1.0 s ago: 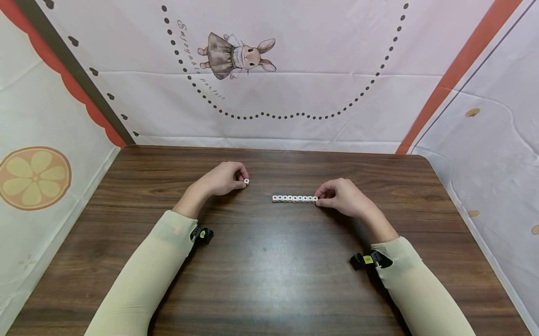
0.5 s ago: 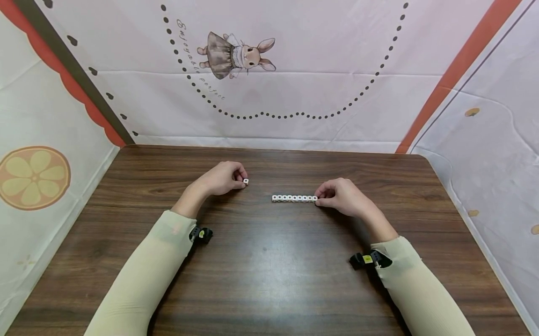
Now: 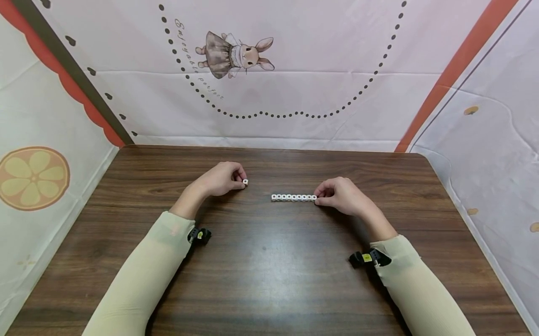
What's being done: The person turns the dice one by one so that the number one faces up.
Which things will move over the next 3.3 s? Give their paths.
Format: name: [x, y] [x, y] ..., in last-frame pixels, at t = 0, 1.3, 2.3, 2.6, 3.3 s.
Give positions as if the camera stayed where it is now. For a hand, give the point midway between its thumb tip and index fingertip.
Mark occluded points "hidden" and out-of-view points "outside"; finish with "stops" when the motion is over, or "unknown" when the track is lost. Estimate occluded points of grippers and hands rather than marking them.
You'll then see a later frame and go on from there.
small white die: [245, 182] [263, 194] [269, 198] stops
left hand: [241, 183] [257, 196] [264, 200] stops

